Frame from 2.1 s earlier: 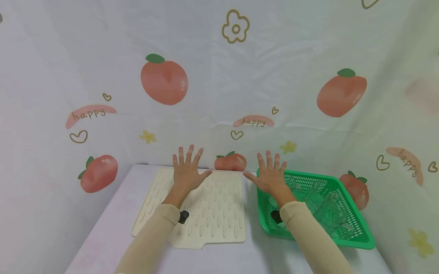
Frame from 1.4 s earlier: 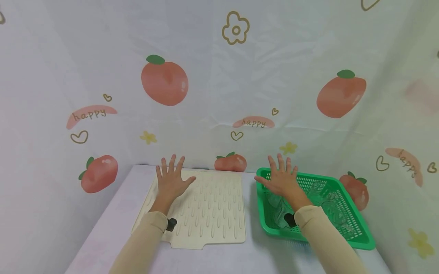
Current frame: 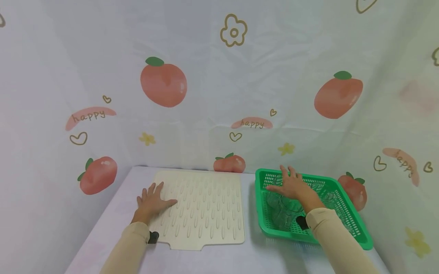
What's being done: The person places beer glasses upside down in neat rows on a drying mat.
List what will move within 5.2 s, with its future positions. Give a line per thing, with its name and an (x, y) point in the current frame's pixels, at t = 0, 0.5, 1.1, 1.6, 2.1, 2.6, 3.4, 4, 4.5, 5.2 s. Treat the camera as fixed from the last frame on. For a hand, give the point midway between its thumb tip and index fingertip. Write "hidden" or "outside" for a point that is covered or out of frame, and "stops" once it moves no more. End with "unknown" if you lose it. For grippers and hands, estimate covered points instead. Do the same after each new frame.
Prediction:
clear glass beer mug: (276, 199) (276, 199) (276, 199) (278, 186) (278, 177) (267, 171) (241, 168) (225, 169) (212, 173) (196, 178)
right hand: (274, 178) (275, 180) (275, 181) (277, 175) (274, 167) (264, 162) (246, 161) (234, 165) (219, 169) (208, 175)

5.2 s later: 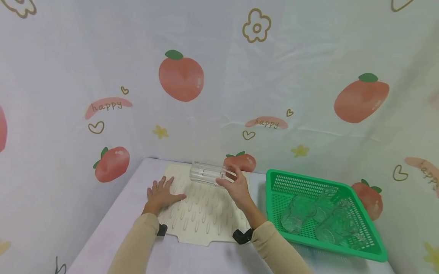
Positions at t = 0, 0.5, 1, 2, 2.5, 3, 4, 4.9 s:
clear glass beer mug: (209, 174) (201, 175) (196, 174) (188, 176) (188, 178) (187, 180) (193, 181) (201, 174)
left hand: (176, 188) (176, 188) (175, 187) (173, 165) (176, 167) (180, 171) (161, 175) (165, 192)
right hand: (220, 172) (210, 174) (205, 173) (195, 175) (193, 178) (192, 183) (198, 184) (198, 180)

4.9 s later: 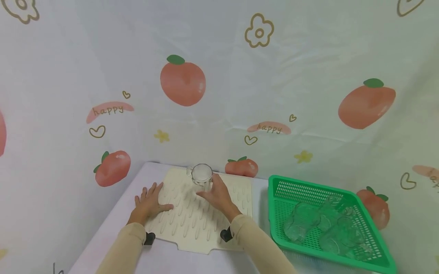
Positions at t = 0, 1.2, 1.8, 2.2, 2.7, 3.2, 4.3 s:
clear glass beer mug: (202, 179) (189, 175) (181, 174) stops
right hand: (198, 185) (186, 179) (182, 179) (182, 179) (185, 180) (192, 184) (199, 178)

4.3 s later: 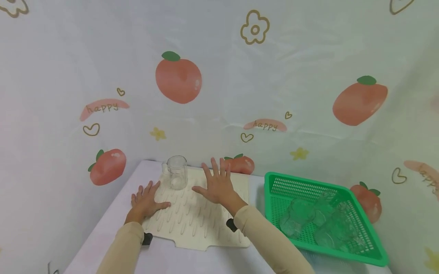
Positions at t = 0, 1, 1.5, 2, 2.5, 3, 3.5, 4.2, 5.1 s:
clear glass beer mug: (296, 218) (296, 218) (296, 218) (296, 218) (296, 218) (296, 218) (296, 218) (297, 219) (300, 209)
right hand: (196, 176) (223, 174) (241, 175) (259, 180) (276, 187) (287, 196) (290, 206) (291, 210) (294, 198)

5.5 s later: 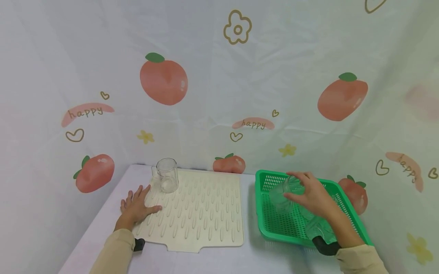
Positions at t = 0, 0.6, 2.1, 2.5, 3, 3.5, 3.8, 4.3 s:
clear glass beer mug: (286, 193) (280, 181) (246, 176) (237, 176) (228, 177) (224, 177) (220, 178) (215, 178)
right hand: (285, 185) (285, 174) (255, 173) (245, 174) (237, 174) (232, 175) (229, 175) (224, 174)

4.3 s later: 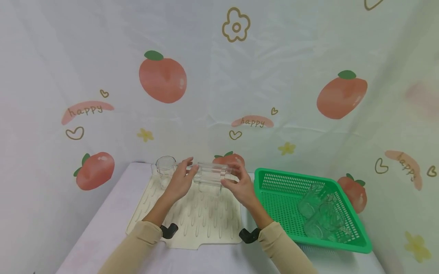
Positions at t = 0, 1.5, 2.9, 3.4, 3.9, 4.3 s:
left hand: (193, 162) (203, 169) (197, 169) (172, 165) (149, 172) (144, 185)
right hand: (223, 172) (212, 186) (210, 187) (208, 179) stops

